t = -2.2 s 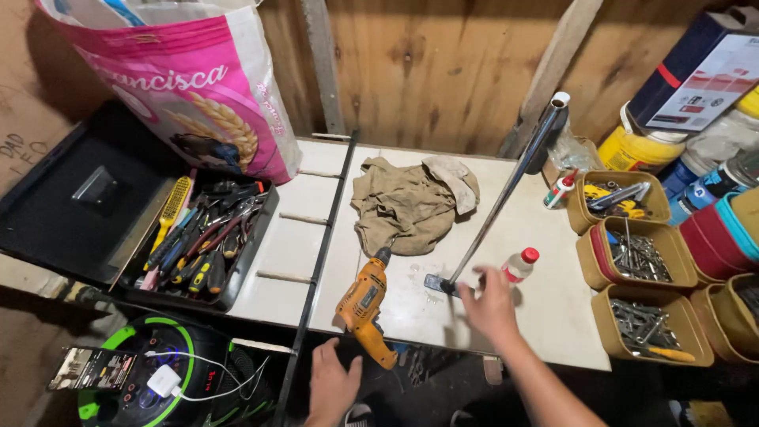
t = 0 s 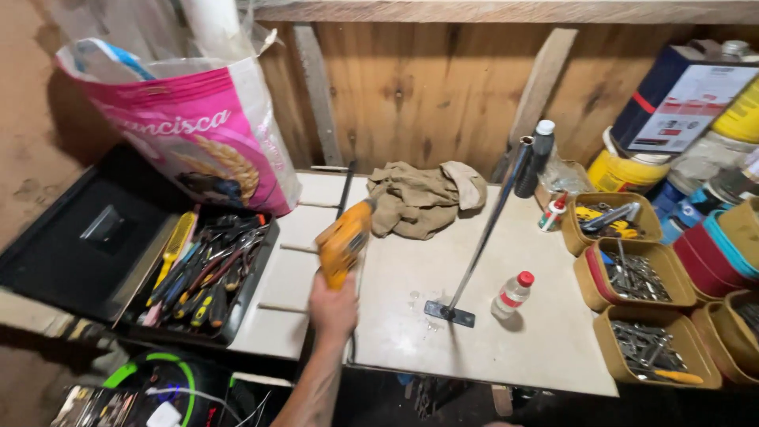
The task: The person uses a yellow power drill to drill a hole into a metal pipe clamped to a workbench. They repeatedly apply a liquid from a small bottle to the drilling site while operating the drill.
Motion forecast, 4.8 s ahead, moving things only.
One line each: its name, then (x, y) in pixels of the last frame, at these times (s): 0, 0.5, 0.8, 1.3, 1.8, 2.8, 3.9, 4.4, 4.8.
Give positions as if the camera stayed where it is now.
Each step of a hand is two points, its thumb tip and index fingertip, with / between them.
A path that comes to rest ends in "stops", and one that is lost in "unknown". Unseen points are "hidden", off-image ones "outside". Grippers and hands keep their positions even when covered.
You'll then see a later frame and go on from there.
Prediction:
yellow power drill: (345, 237) (275, 323) (280, 318) (323, 320) (331, 320) (354, 293) (413, 275) (412, 270) (412, 266)
chrome pipe with base plate: (491, 225) (491, 225) (490, 225) (505, 230) (502, 236) (473, 222) (476, 222) (488, 234) (483, 232)
left hand: (350, 277)/(341, 277) (277, 353)/(273, 355) (282, 347)/(276, 347) (320, 350)/(316, 349) (325, 357)/(321, 356) (344, 324)/(332, 312) (404, 302)/(402, 259) (405, 294)/(400, 260) (405, 290)/(397, 262)
right hand: (474, 420)/(474, 417) (466, 296)/(493, 278) (463, 259)/(469, 238) (475, 260)/(475, 243) (460, 267)/(459, 250) (438, 257)/(435, 248) (456, 235)/(456, 218) (541, 180)/(500, 191) (540, 170)/(502, 189)

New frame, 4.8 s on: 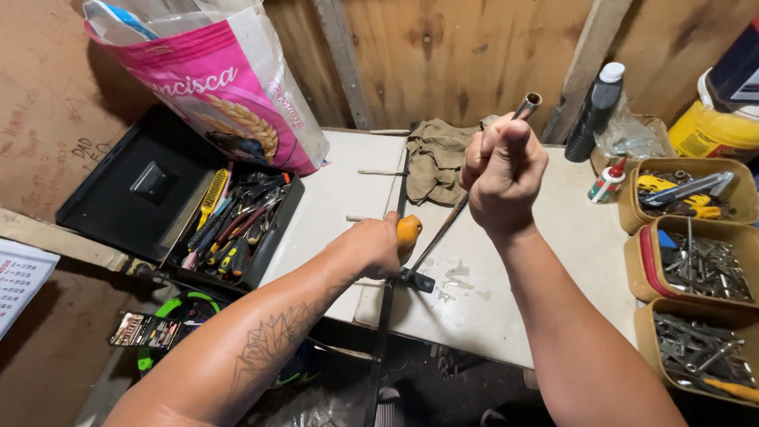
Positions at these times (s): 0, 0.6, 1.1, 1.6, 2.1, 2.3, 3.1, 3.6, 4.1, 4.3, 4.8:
yellow power drill: (407, 232) (402, 228) (406, 224) (404, 224) (403, 225) (402, 224) (407, 226) (413, 219) (407, 228) (403, 232) (403, 232)

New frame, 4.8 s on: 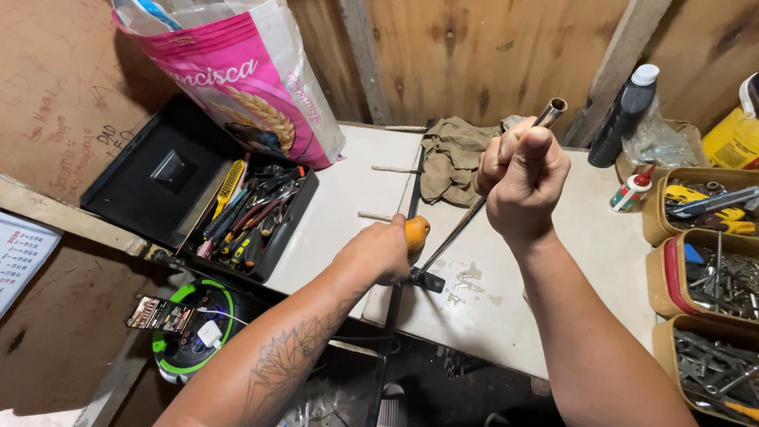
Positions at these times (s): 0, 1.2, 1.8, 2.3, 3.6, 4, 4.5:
yellow power drill: (415, 234) (413, 236) (414, 235) (414, 235) (390, 245) (415, 274) (427, 266)
chrome pipe with base plate: (479, 204) (479, 202) (478, 201) (479, 201) (497, 218) (493, 242) (508, 194)
left hand: (399, 262)/(396, 230) (393, 269)/(393, 233) (395, 264)/(394, 230) (395, 266)/(394, 232) (373, 269)/(375, 222) (400, 297)/(400, 250) (416, 292)/(412, 246)
right hand: (545, 136)/(508, 163) (542, 135)/(506, 161) (542, 134)/(507, 163) (543, 135)/(508, 162) (568, 152)/(526, 177) (520, 163)/(492, 201) (595, 221)/(610, 194)

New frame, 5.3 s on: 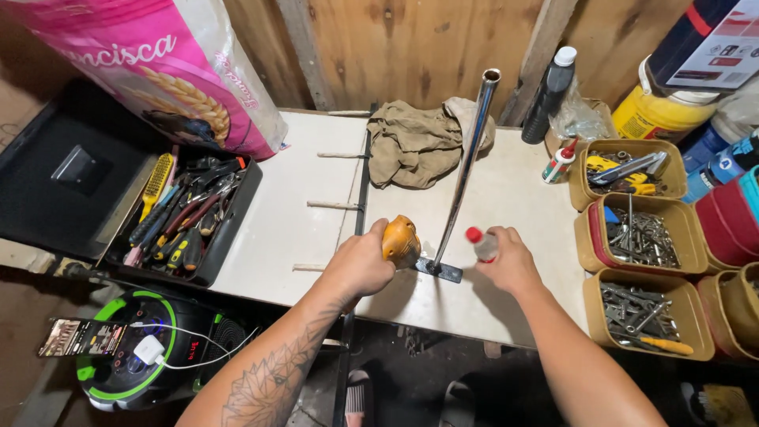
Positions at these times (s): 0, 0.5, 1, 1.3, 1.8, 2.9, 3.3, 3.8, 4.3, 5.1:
yellow power drill: (400, 242) (402, 239) (401, 237) (403, 237) (409, 227) (414, 236) (421, 236) stops
small clear bottle with red cap: (484, 244) (466, 241) (451, 239) (455, 235) (499, 244) stops
left hand: (389, 264)/(383, 222) (390, 265)/(387, 225) (390, 265)/(386, 226) (391, 268)/(387, 227) (394, 254)/(393, 223) (394, 257)/(396, 226) (409, 261)/(407, 230) (410, 256)/(404, 224) stops
right hand: (479, 265)/(489, 235) (475, 240)/(462, 231) (451, 237)/(439, 231) (463, 249)/(456, 226) (477, 260)/(501, 234) (429, 190)/(426, 197) (431, 210)/(424, 210) (431, 220)/(424, 204) (427, 218)/(415, 208) (429, 217)/(419, 208)

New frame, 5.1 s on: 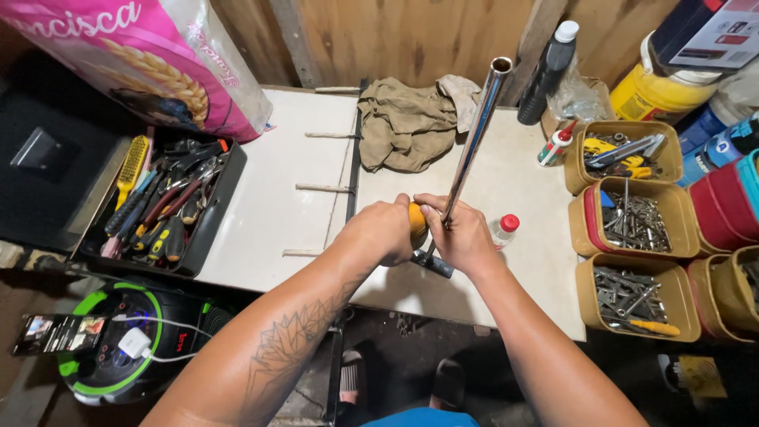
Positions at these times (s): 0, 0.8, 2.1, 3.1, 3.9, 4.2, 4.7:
yellow power drill: (416, 222) (417, 220) (417, 219) (412, 224) (322, 237) (318, 247) (296, 235)
chrome pipe with base plate: (465, 164) (466, 162) (466, 162) (463, 169) (545, 178) (517, 182) (424, 152)
left hand: (404, 241)/(400, 208) (408, 238)/(400, 210) (408, 237)/(400, 209) (397, 246)/(398, 207) (315, 272)/(298, 217) (310, 282)/(294, 225) (281, 266)/(274, 214)
right hand: (424, 204)/(412, 195) (424, 204)/(413, 195) (425, 205)/(414, 196) (424, 210)/(418, 192) (502, 167)/(496, 160) (454, 188)/(449, 185) (377, 200)/(374, 195)

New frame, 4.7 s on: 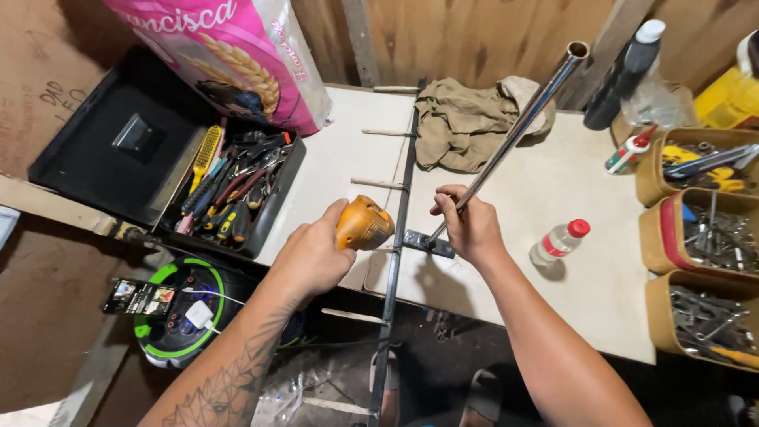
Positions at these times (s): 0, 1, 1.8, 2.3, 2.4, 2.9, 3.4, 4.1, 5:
yellow power drill: (363, 225) (393, 211) (418, 210) (429, 197) (430, 195) (428, 193) (431, 190) (429, 191) (439, 188)
chrome pipe with base plate: (503, 149) (512, 147) (545, 154) (583, 142) (585, 137) (587, 127) (586, 121) stops
left hand: (348, 254)/(342, 204) (376, 234)/(376, 191) (397, 233)/(401, 191) (425, 220)/(408, 195) (429, 219)/(410, 193) (416, 220)/(406, 191) (415, 223)/(408, 189) (410, 222)/(404, 178) (419, 218)/(415, 188)
right hand: (440, 197)/(436, 193) (441, 188)/(433, 197) (561, 132)/(540, 74) (697, 11)/(604, 68) (692, 6)/(605, 65) outside/(611, 63) (691, 2)/(608, 63) outside/(614, 64) (698, 2)/(614, 66)

